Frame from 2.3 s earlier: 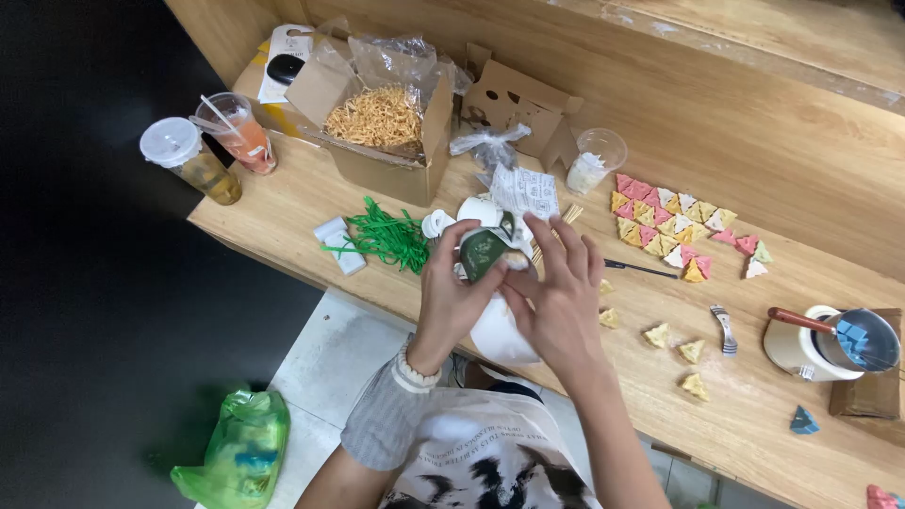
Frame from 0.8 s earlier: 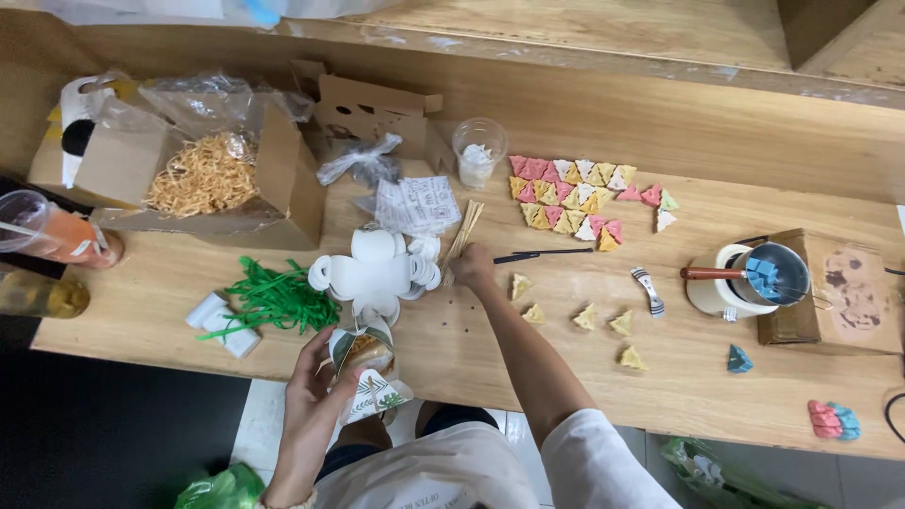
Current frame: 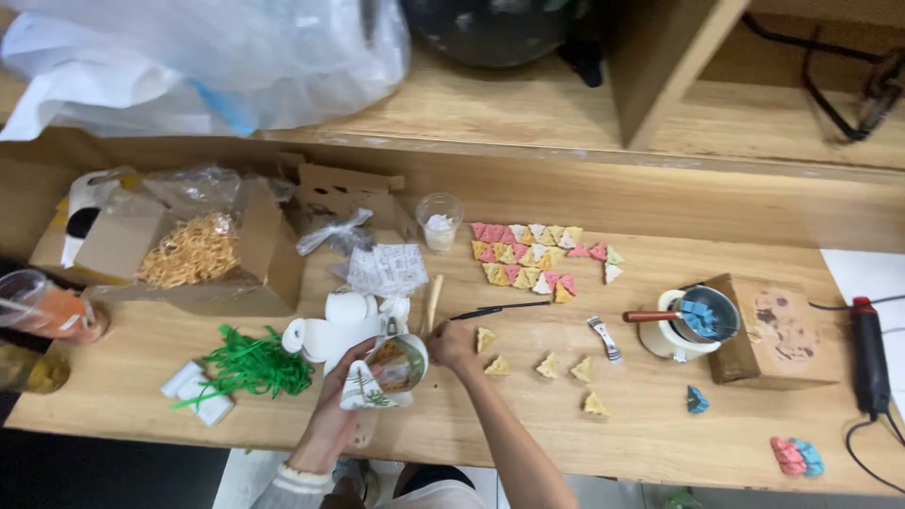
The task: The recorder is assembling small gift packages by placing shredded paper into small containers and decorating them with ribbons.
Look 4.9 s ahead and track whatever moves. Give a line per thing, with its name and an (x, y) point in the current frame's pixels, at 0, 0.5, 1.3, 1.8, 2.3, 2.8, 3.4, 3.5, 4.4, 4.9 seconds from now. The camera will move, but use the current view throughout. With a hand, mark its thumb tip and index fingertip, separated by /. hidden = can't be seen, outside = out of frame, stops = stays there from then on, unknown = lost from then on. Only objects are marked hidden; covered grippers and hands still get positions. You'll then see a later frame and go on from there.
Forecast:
green and white paper gift box: (387, 370) (375, 378) (365, 385) (350, 384) (335, 395) (332, 399) (328, 394) (331, 394) (315, 402) (308, 399)
thin wooden skewer: (431, 328) hidden hidden (546, 450) (420, 397) (444, 380) (435, 443) (398, 440) (382, 434) (419, 441)
left hand: (378, 370)/(380, 341) (362, 378)/(363, 336) (365, 404)/(332, 339) (346, 399)/(322, 341) (336, 406)/(306, 350) (325, 416)/(296, 352) (321, 388)/(288, 352) (324, 390)/(291, 352) (304, 399)/(266, 353) (300, 393)/(263, 356)
right hand: (428, 343)/(432, 347) (650, 201)/(640, 184) (654, 122)/(633, 122) (551, 456)/(529, 427) (394, 391)/(385, 386) (414, 381)/(400, 386) (381, 426)/(374, 421) (354, 422)/(344, 417) (341, 424)/(334, 420) (364, 424)/(359, 422)

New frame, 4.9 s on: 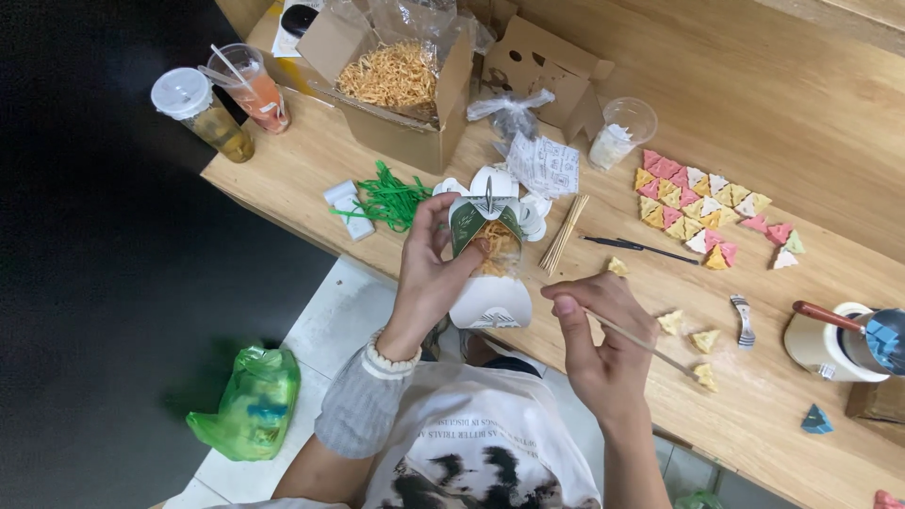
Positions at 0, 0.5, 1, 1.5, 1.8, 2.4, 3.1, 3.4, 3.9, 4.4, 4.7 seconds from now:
green and white paper gift box: (488, 254) (436, 224) (335, 189) (316, 144) (352, 99) (413, 87) (409, 68) (388, 69) (236, 107) (233, 146) (247, 139)
thin wooden skewer: (622, 332) (573, 243) (440, 51) (461, 25) (459, 1) (474, 31) (431, 54) (420, 19) (366, 210) (359, 131) (399, 36)
clump of tan shredded paper: hidden hidden hidden (433, 41) (430, 53) (434, 52) (410, 66) (392, 75) hidden hidden hidden
left hand: (484, 246)/(460, 199) (440, 235)/(413, 188) (331, 194)/(311, 165) (313, 145)/(293, 113) (351, 109)/(338, 75) (413, 95)/(420, 60) (405, 83)/(408, 23) (393, 78)/(394, 31) (230, 105)/(222, 81) (225, 144)/(220, 123) (238, 139)/(235, 116)
right hand: (567, 294)/(556, 291) (527, 228)/(508, 223) (447, 71)/(455, 73) (429, 17)/(433, 23) (428, 20)/(428, 26) (447, 27)/(443, 27) (426, 59)/(420, 35) (392, 63)/(431, 22) (358, 214)/(357, 200) (351, 149)/(356, 137) (401, 60)/(411, 62)

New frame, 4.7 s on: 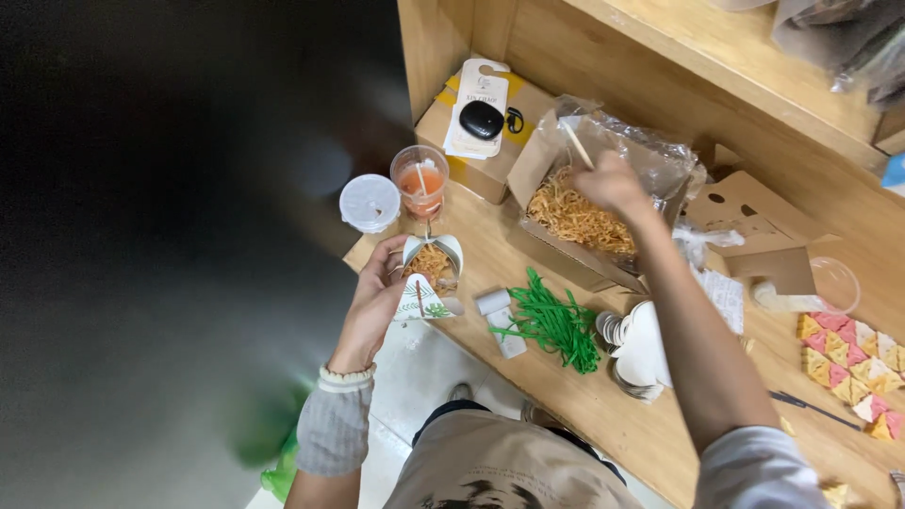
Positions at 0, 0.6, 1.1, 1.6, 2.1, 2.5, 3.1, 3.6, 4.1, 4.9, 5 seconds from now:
green and white paper gift box: (428, 273) (544, 270) (587, 277) (606, 274) (628, 281) (636, 291) (632, 296) (634, 296) (631, 277) (632, 295) (646, 305)
thin wooden skewer: (580, 150) (677, 175) (840, 372) (706, 322) (719, 360) (727, 363) (736, 399) (733, 379) (749, 377) (815, 411) (817, 406)
left hand: (424, 277)/(415, 240) (541, 281)/(535, 224) (588, 290)/(583, 219) (597, 290)/(592, 217) (623, 295)/(612, 213) (631, 298)/(622, 217) (627, 312)/(620, 221) (625, 311)/(622, 224) (638, 288)/(612, 217) (639, 301)/(621, 229) (651, 311)/(638, 238)
right hand: (579, 178)/(583, 176) (666, 211)/(674, 195) (868, 368)/(785, 333) (689, 327)/(684, 314) (703, 349)/(701, 346) (707, 345)/(704, 344) (695, 359)/(695, 350) (691, 331)/(690, 326) (715, 343)/(716, 338) (824, 404)/(794, 391) (808, 393)/(783, 382)

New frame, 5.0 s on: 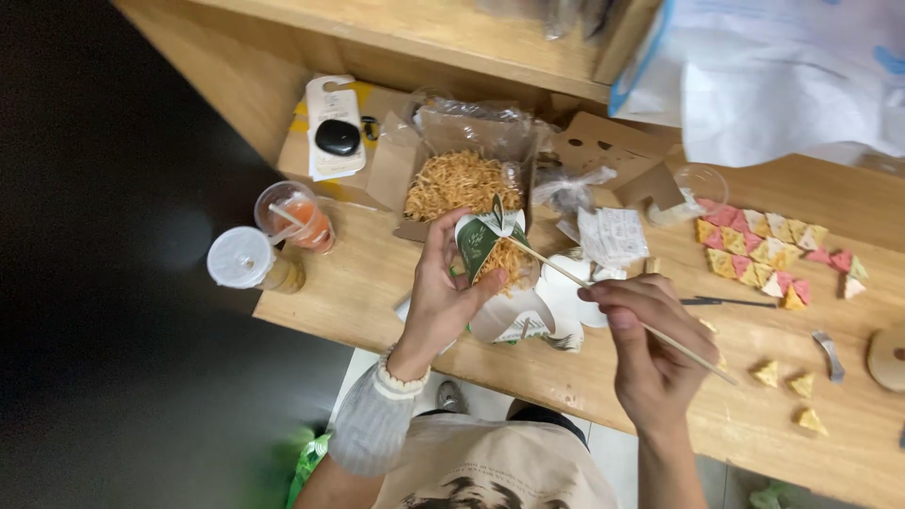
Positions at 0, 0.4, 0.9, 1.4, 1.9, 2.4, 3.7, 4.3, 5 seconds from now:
green and white paper gift box: (499, 269) (551, 270) (622, 295) (665, 414) (727, 444) (743, 406) (731, 439) (749, 448) (745, 423)
thin wooden skewer: (622, 311) (643, 305) (836, 347) outside outside hidden hidden hidden hidden
left hand: (504, 273)/(472, 211) (547, 280)/(517, 212) (605, 303)/(560, 243) (641, 399)/(604, 324) (689, 426)/(649, 354) (695, 379)/(631, 332) (642, 381)/(654, 361) (680, 398)/(681, 375) (652, 363)/(659, 367)
right hand: (609, 303)/(597, 299) (609, 289)/(606, 278) (733, 319)/(721, 310) (788, 464)/(776, 462) outside (702, 441)/(771, 373) (700, 455)/(732, 362) (692, 437)/(733, 370) (721, 399)/(727, 400)

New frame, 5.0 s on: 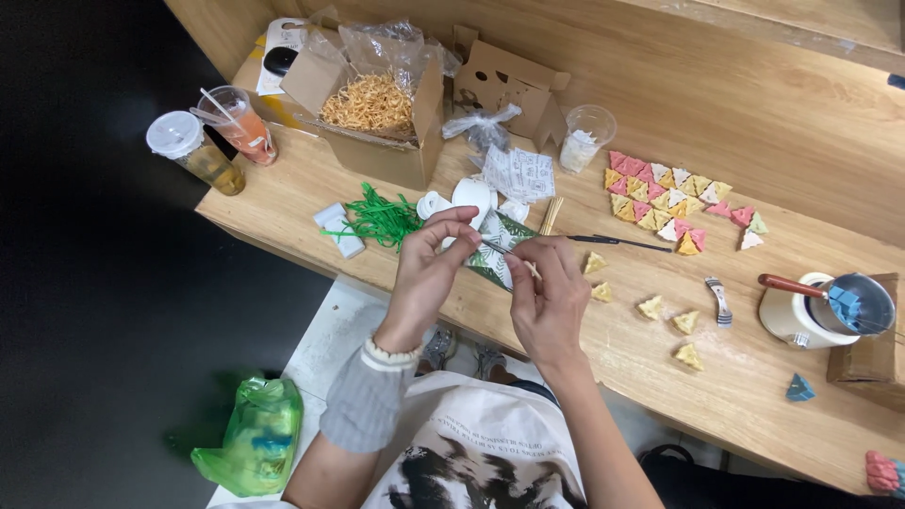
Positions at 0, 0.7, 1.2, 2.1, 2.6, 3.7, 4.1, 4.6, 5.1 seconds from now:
green and white paper gift box: (496, 249) (356, 223) (281, 212) (280, 187) stops
thin wooden skewer: hidden (450, 189) (467, 194) (566, 249) (557, 262) stops
left hand: (474, 239)/(480, 243) (329, 212)/(353, 200) (278, 208)/(263, 216) (340, 239)/(298, 217) (397, 293)/(387, 281) (397, 278)/(399, 266) (441, 244)/(445, 230) (388, 285)/(391, 277) (385, 274)/(389, 268)
right hand: (509, 255)/(512, 254) (450, 217)/(463, 183) (507, 226)/(512, 212) (574, 298)/(574, 291) (553, 292)/(567, 272) (687, 243)/(715, 232) (476, 241)/(499, 214) (513, 189)/(517, 183) (529, 192)/(532, 193)

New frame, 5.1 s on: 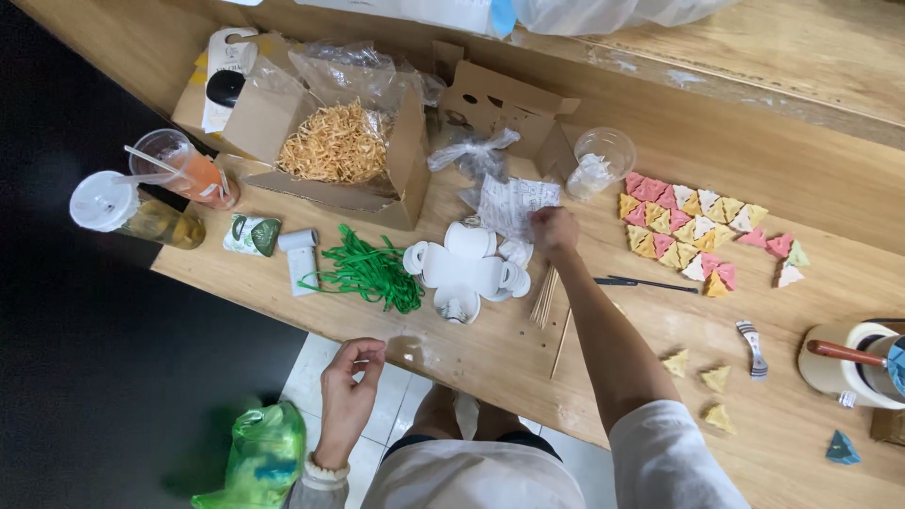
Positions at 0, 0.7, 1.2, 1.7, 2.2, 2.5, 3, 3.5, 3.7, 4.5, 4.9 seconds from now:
small white printed plastic bag: (526, 209) (507, 364) (486, 451) (486, 454) (482, 457) (486, 469) (509, 459) (513, 455) (510, 451) (472, 479) hidden
left hand: (377, 354)/(381, 346) (502, 408)/(490, 360) (490, 432)/(501, 409) (479, 434)/(474, 429) (474, 433)/(469, 427) (458, 413)/(451, 409) (471, 417)/(460, 408) (463, 402)/(458, 392) (470, 403)/(477, 387) (452, 391)/(455, 394) (472, 437)/(467, 423)
right hand: (532, 220)/(535, 219) (539, 324)/(526, 325) (507, 392)/(514, 398) (494, 405)/(506, 408) (488, 403)/(487, 399) (485, 408)/(495, 413) (491, 415)/(496, 411) (500, 415)/(502, 402) (501, 403)/(498, 405) (458, 463)/(466, 422) (464, 464)/(465, 440)

